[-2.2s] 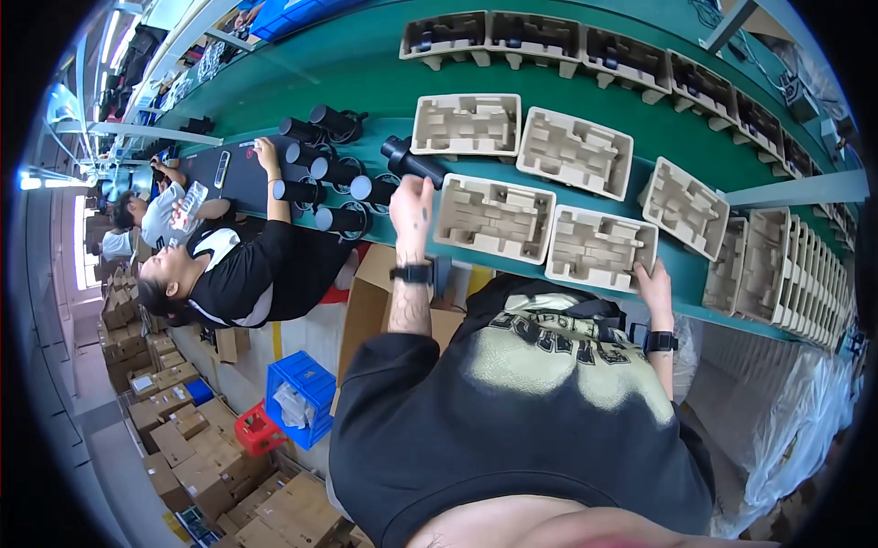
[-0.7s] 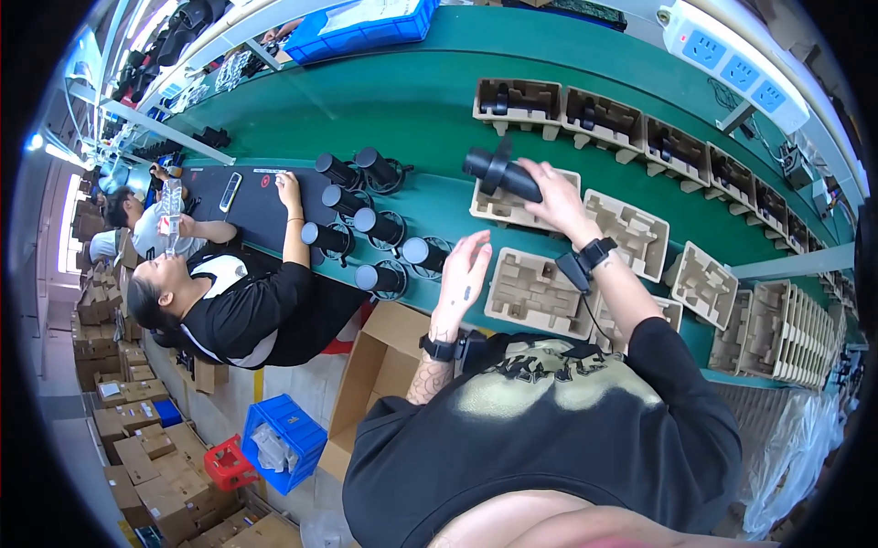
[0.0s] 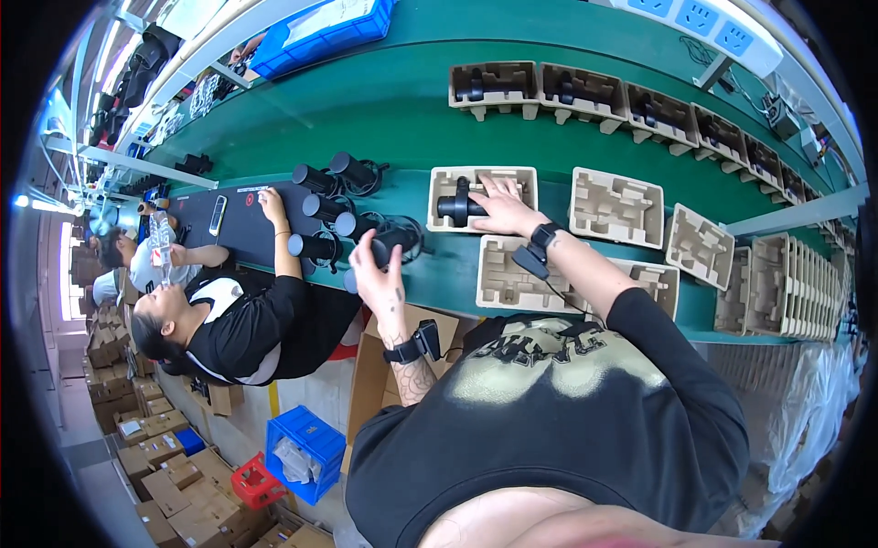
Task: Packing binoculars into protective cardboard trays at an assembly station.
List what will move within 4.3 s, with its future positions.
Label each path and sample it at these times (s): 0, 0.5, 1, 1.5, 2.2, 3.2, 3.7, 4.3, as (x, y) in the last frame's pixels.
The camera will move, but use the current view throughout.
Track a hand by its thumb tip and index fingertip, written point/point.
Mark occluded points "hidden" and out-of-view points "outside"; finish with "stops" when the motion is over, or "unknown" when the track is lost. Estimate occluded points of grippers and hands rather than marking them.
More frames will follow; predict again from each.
black cylindrical optical device: (391, 244) (533, 222) (602, 211) stops
black cylindrical optical device: (355, 281) (355, 281) (355, 281) (375, 280) (502, 273) (527, 278) stops
black cylindrical optical device: (357, 226) (357, 226) (357, 226) (357, 226) (357, 226) (597, 258) (621, 300) (629, 301)
black cylindrical optical device: (313, 248) (313, 248) (313, 248) (313, 248) (313, 248) (313, 248) (332, 255) (657, 247)
left hand: (400, 249)/(375, 233) (487, 231)/(493, 228) (485, 210)/(469, 180) (375, 272)/(359, 265) (470, 274)/(467, 259) (406, 229)/(390, 215) (335, 261)/(310, 258) (546, 295)/(550, 309)
right hand: (477, 224)/(472, 194) (511, 266)/(503, 242) (629, 230)/(619, 207) (599, 166)/(600, 148) (532, 303)/(524, 258) (582, 307)/(582, 271) (639, 315)/(642, 287) (657, 284)/(674, 256)

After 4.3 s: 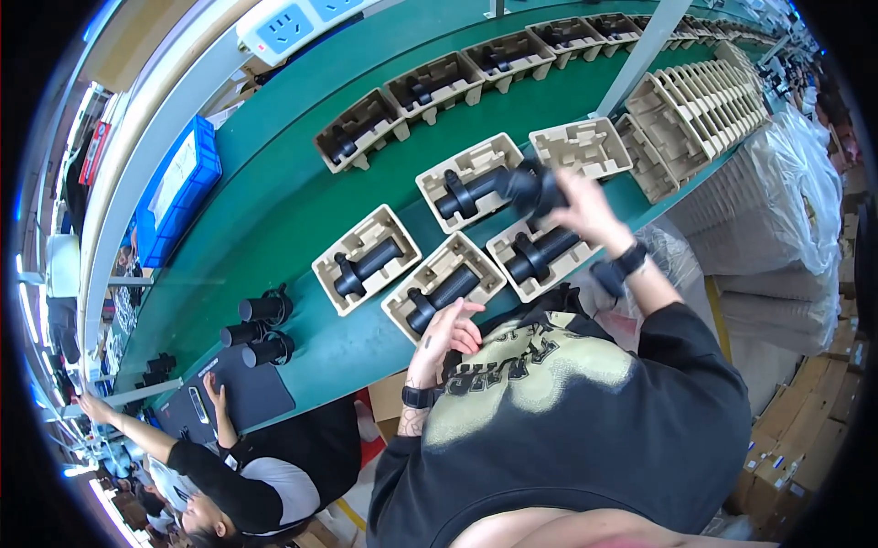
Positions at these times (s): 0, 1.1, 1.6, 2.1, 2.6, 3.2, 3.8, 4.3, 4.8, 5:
black cylindrical optical device: (366, 267) (378, 245) (368, 219) (347, 227) (340, 230) (336, 232) (182, 246) (245, 263) (229, 250) (229, 250)
black cylindrical optical device: (469, 193) (474, 188) (461, 183) (439, 209) (434, 209) (432, 207) (241, 189) (299, 220) (275, 207) (275, 207)
black cylindrical optical device: (528, 189) (580, 154) (569, 139) (573, 146) (523, 165) (529, 169) (329, 124) (332, 140) (335, 155) (335, 155)
molded cardboard tray: (366, 259) (379, 235) (372, 212) (350, 220) (341, 224) (339, 226) (187, 245) (249, 264) (228, 249) (228, 249)
molded cardboard tray: (472, 182) (477, 180) (465, 174) (444, 202) (436, 202) (433, 200) (241, 190) (301, 221) (274, 206) (274, 206)
molded cardboard tray: (580, 148) (575, 149) (571, 131) (571, 141) (529, 158) (527, 161) (326, 123) (364, 171) (332, 155) (332, 155)
left hand: (464, 303)/(481, 309) (430, 188)/(411, 204) (419, 188)/(410, 188) (409, 209)/(395, 203) (400, 211)/(387, 206) (396, 209)/(384, 206) (214, 203)/(210, 200) (284, 234)/(278, 228) (389, 261)/(397, 263) (501, 258)/(488, 269)
right hand: (554, 218)/(551, 183) (518, 160)/(533, 159) (513, 149)/(519, 144) (560, 148)/(564, 145) (521, 164)/(521, 161) (487, 183)/(498, 180) (282, 148)/(293, 135) (314, 187)/(318, 176) (520, 237)/(534, 230) (515, 280)/(526, 260)

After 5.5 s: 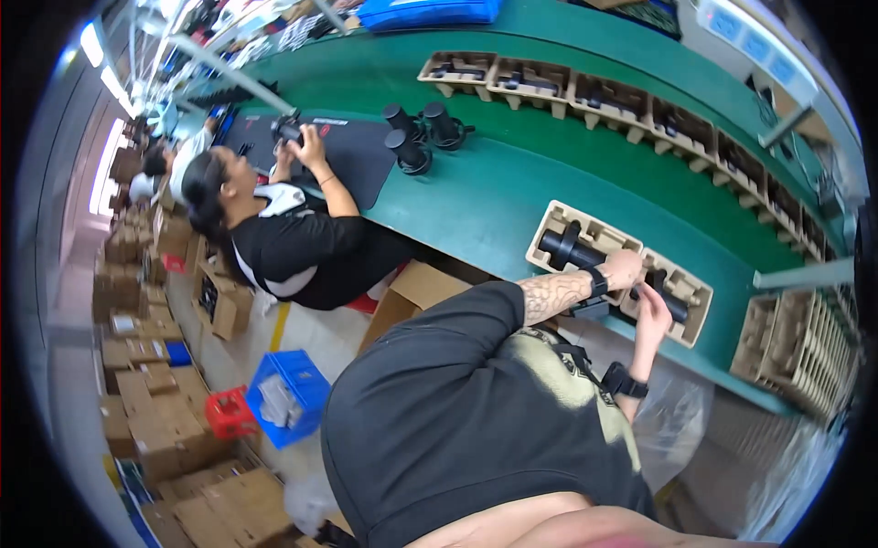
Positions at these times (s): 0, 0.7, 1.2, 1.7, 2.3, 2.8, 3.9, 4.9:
black cylindrical optical device: (572, 251) (411, 118) (321, 63) (358, 58) (422, 56) stops
black cylindrical optical device: (661, 300) (437, 46) (369, 58) (426, 58) (485, 58) stops
molded cardboard tray: (582, 248) (363, 47) (327, 64) (369, 67) (420, 62) stops
molded cardboard tray: (668, 296) (444, 41) (374, 54) (425, 59) (486, 58) stops
molded cardboard tray: hidden hidden hidden hidden hidden hidden (771, 356) (807, 243)
left hand: (637, 277)/(626, 272) (408, 38)/(392, 43) (359, 54)/(356, 49) (403, 78)/(405, 64) (411, 52)/(406, 56) unknown
right hand: (644, 299)/(646, 286) (700, 293)/(698, 282) (662, 363)/(659, 359) (587, 398)/(585, 401) (573, 421)/(573, 421) (780, 375)/(802, 387) (792, 422)/(808, 407) unknown

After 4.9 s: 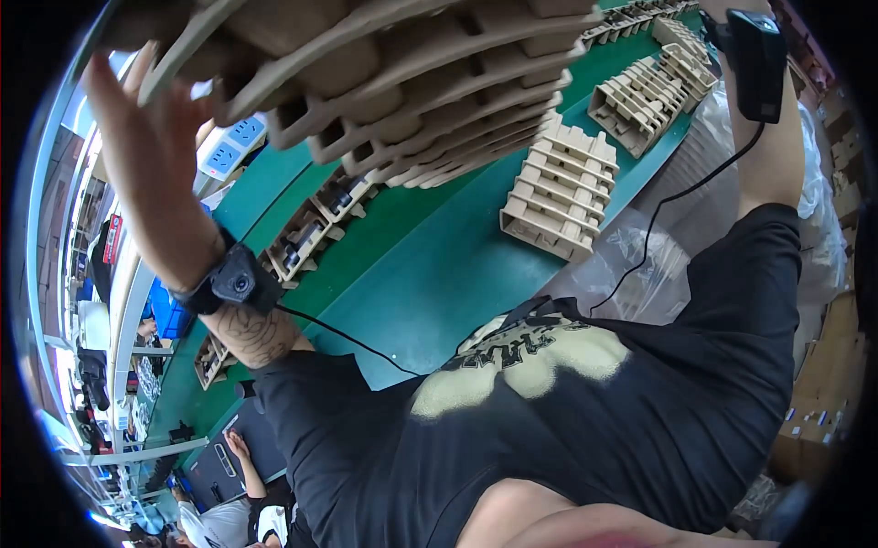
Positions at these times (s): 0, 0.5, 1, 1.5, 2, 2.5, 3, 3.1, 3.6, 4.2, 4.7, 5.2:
tall stack of cardboard trays: (398, 89) (391, 153) (391, 155) (467, 116) (465, 131) (500, 113) (486, 117) stops
short stack of cardboard trays: (560, 189) (560, 189) (562, 184) (604, 144) stops
molded cardboard tray: (447, 130) (382, 100) (365, 113) (444, 40) (445, 38) (482, 5) outside (319, 181) (349, 307) (335, 313) stops
molded cardboard tray: hidden hidden hidden hidden hidden hidden (467, 43) (467, 43) (467, 43) (484, 47) (465, 34) (443, 112)
left hand: (107, 64)/(156, 44) (202, 153)/(225, 136) (238, 165)/(274, 155) (343, 74)/(365, 88) (354, 67)/(346, 76) (399, 8)/(401, 10) outside (162, 213)/(151, 180) (346, 344)/(328, 337) (373, 167)/(382, 174) (398, 58)/(392, 61) (375, 203)/(330, 153)

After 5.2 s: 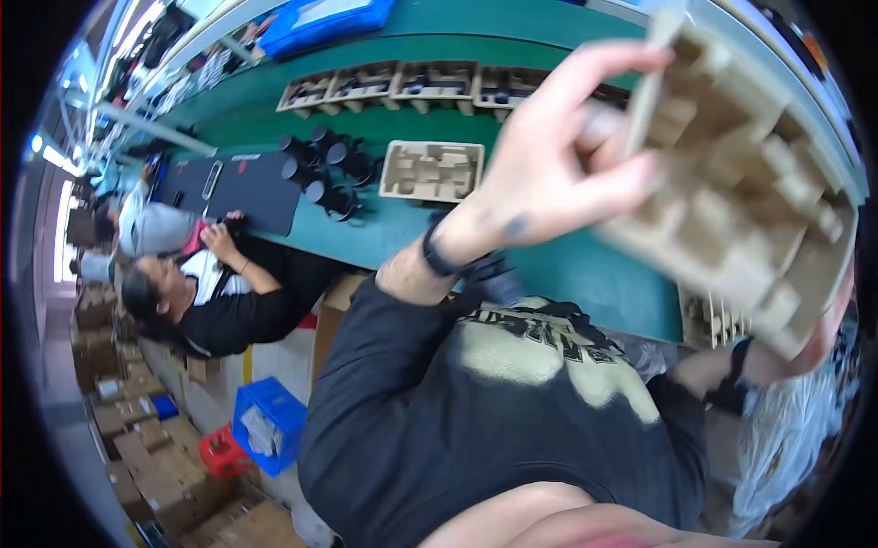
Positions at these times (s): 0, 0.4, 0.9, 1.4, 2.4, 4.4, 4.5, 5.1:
molded cardboard tray: (734, 185) (438, 261) (417, 231) stops
molded cardboard tray: hidden (743, 147) (743, 147) (782, 173) (524, 179) stops
molded cardboard tray: hidden hidden hidden hidden hidden (701, 95) (701, 95) (714, 212)
left hand: (633, 176)/(643, 89) (388, 271)/(387, 255) (376, 230)/(368, 213) (728, 129)/(714, 127) (540, 213)/(539, 202) (603, 95)/(598, 74) (621, 96)/(613, 78) (681, 182)/(667, 183)
right hand: (814, 291)/(837, 231) (493, 275)/(497, 230) (536, 240)/(533, 219) (826, 211)/(826, 190) (582, 249)/(583, 218) (756, 161)/(750, 148) (748, 156)/(743, 142) (760, 228)/(758, 220)

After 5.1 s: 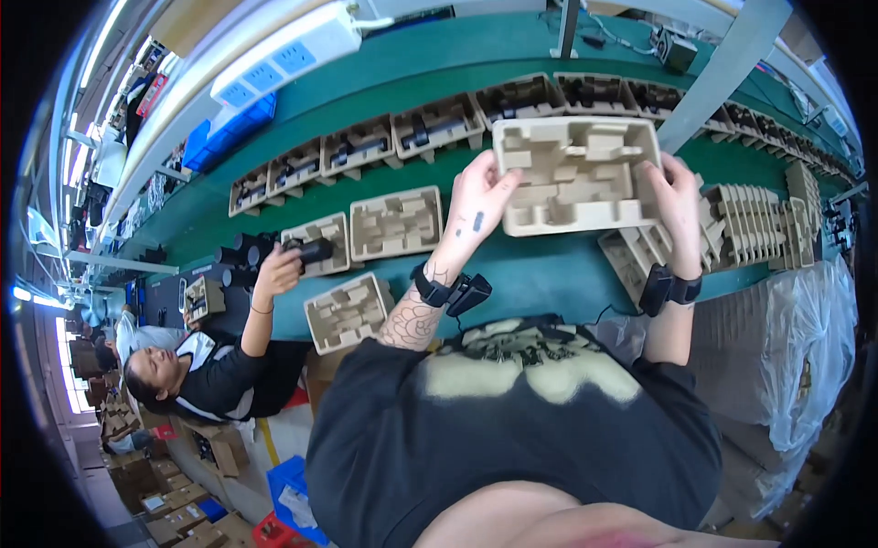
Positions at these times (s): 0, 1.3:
molded cardboard tray: (578, 175) (452, 305)
left hand: (513, 167)/(506, 174) (376, 313)/(365, 310)
right hand: (651, 162)/(648, 154) (493, 285)/(490, 260)

